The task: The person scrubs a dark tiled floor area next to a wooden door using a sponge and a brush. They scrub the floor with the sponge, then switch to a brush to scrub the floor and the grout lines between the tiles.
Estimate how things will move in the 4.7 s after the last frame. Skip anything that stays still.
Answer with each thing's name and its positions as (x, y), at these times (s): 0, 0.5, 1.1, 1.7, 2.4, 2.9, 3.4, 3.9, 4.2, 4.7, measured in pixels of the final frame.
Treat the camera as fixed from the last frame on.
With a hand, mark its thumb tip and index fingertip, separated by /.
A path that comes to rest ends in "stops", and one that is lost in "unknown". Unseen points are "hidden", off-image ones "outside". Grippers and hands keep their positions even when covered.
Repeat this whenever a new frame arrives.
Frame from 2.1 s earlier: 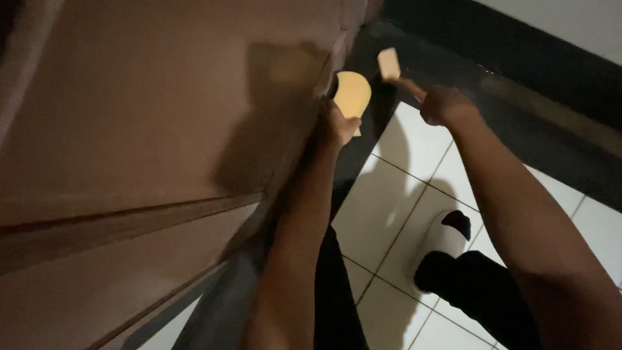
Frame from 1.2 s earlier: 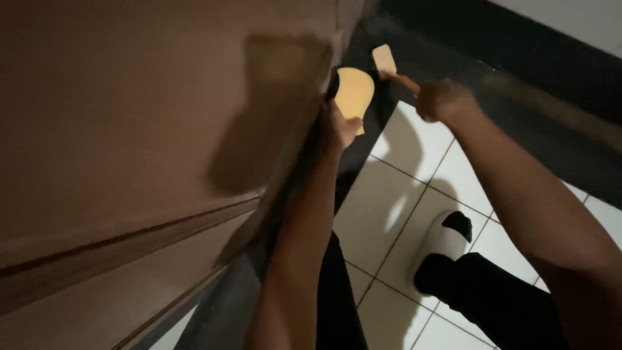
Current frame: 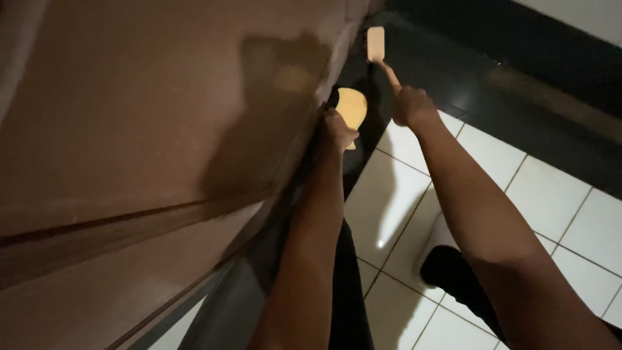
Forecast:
yellow sponge: (351, 112) (349, 111) (347, 108) (347, 102) (323, 106) (320, 107) (314, 102) (309, 108) (304, 105) (308, 102)
long-handled peach scrub brush: (389, 73) (400, 70) (398, 73) (410, 93) (425, 79) (433, 77) (429, 81) (424, 96) (431, 96) (435, 120)
left hand: (356, 131)/(332, 114) (356, 130)/(333, 112) (350, 133)/(333, 116) (349, 127)/(334, 110) (323, 129)/(308, 108) (320, 128)/(306, 111) (315, 127)/(302, 102) (306, 131)/(294, 105) (302, 127)/(289, 102) (301, 127)/(291, 102)
right hand: (393, 109)/(399, 99) (410, 111)/(414, 105) (408, 111)/(411, 110) (428, 130)/(431, 123) (456, 109)/(464, 107) (469, 99)/(463, 95) (463, 109)/(473, 122) (461, 124)/(471, 136) (459, 114)/(482, 141) (473, 151)/(466, 134)

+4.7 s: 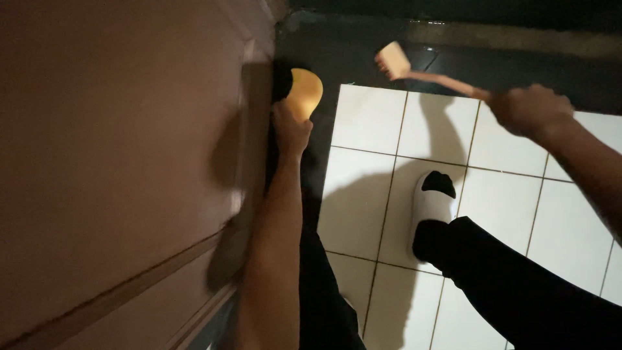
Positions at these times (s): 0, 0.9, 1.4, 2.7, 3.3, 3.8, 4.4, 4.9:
yellow sponge: (305, 95) (255, 47) (268, 36) (267, 36) (262, 39) (263, 27) (260, 18) (315, 6)
long-handled peach scrub brush: (444, 82) (376, 125) (378, 112) (358, 118) (362, 120) (360, 114) (359, 108) (361, 89)
left hand: (305, 123)/(289, 100) (270, 53)/(271, 59) (281, 53)/(269, 48) (296, 62)/(268, 47) (288, 58)/(266, 51) (288, 40)/(251, 30) (289, 37)/(249, 18) (304, 52)/(297, 58)
right hand: (494, 105)/(484, 88) (434, 149)/(444, 142) (437, 148)/(445, 134) (396, 141)/(411, 139) (407, 144)/(418, 148) (405, 137)/(418, 143) (404, 134)/(414, 135) (405, 124)/(412, 128)

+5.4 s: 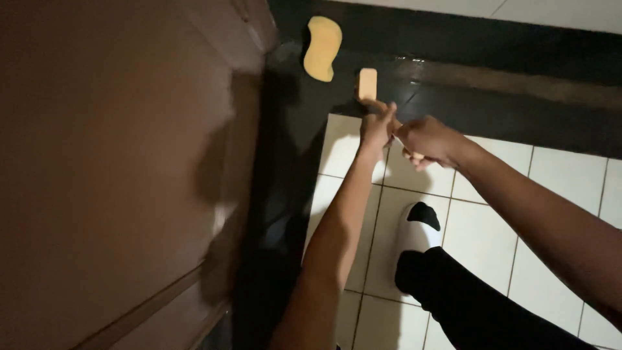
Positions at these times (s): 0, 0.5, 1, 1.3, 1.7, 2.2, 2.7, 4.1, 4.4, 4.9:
long-handled peach scrub brush: (386, 115) (397, 97) (417, 111) (409, 118) (406, 95) (421, 85) (414, 76) (425, 90) (425, 92) (465, 89)
left hand: (393, 106)/(392, 123) (403, 98)/(403, 108) (431, 117)/(433, 134) (420, 122)/(420, 137) (418, 102)/(413, 111) (438, 89)/(432, 101) (418, 81)/(421, 94) (415, 76)/(425, 100) (424, 104)/(422, 81) (460, 104)/(461, 79)
right hand: (395, 130)/(398, 141) (409, 131)/(407, 117) (434, 161)/(435, 147) (423, 168)/(423, 159) (412, 156)/(413, 129) (436, 130)/(442, 125) (432, 120)/(415, 128) (435, 114)/(433, 109) (426, 107)/(428, 110) (477, 100)/(471, 90)

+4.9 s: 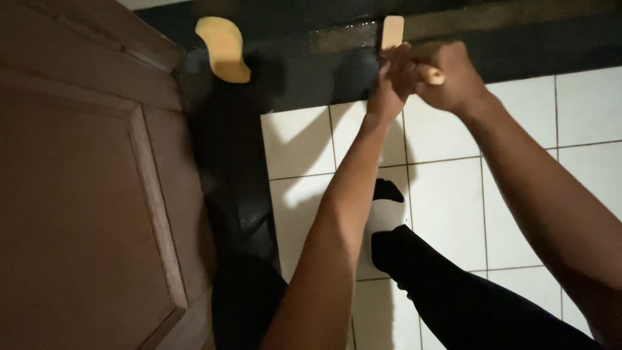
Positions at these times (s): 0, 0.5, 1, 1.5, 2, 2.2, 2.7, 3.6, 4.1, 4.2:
long-handled peach scrub brush: (408, 58) (355, 73) (426, 40) (356, 53) (406, 37) (349, 59) (431, 49) (433, 67) (465, 70) (466, 71)
left hand: (412, 73)/(407, 47) (353, 77)/(359, 62) (434, 46)/(432, 30) (349, 49)/(353, 64) (406, 37)/(415, 37) (351, 66)/(358, 60) (427, 40)/(432, 45) (423, 91)/(419, 79) (390, 91)/(386, 68) (381, 91)/(378, 67)
right hand: (415, 70)/(409, 59) (355, 97)/(361, 104) (434, 56)/(426, 49) (359, 76)/(357, 72) (415, 58)/(405, 52) (357, 79)/(354, 81) (438, 63)/(433, 61) (440, 77)/(431, 76) (475, 85)/(470, 78) (476, 90)/(470, 83)

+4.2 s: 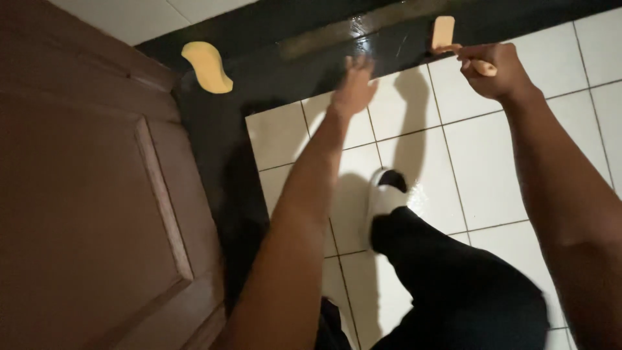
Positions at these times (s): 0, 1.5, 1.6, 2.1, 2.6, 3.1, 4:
long-handled peach scrub brush: (458, 51) (421, 160) (423, 137) (407, 132) (407, 110) (423, 117) (458, 125)
left hand: (377, 83)/(371, 60) (382, 197)/(373, 188) (409, 179)/(399, 180) (403, 170)/(400, 186) (411, 145)/(412, 167) (414, 162)/(421, 171) (468, 155)/(462, 149)
right hand: (470, 68)/(464, 61) (418, 182)/(416, 173) (416, 164)/(413, 156) (417, 159)/(431, 143) (405, 129)/(406, 134) (428, 134)/(426, 139) (449, 137)/(447, 144)

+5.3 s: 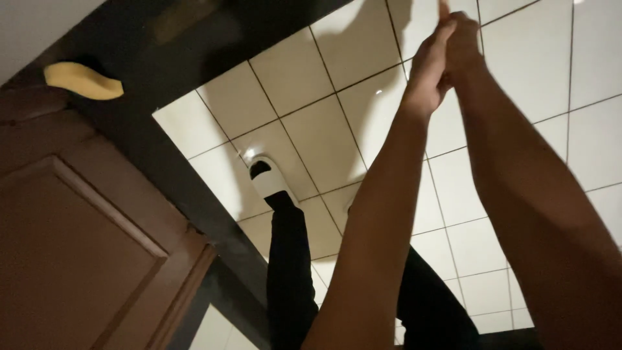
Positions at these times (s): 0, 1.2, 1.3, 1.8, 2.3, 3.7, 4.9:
long-handled peach scrub brush: (444, 10) (396, 51) (401, 48) (529, 26) outside outside outside
left hand: (445, 28)/(451, 22) (415, 84)/(413, 90) (424, 83)/(420, 88) (543, 54)/(513, 70) outside/(532, 10) outside outside
right hand: (431, 31)/(437, 37) (388, 97)/(388, 97) (396, 105)/(397, 104) (496, 89)/(502, 81) (567, 25)/(546, 31) outside outside

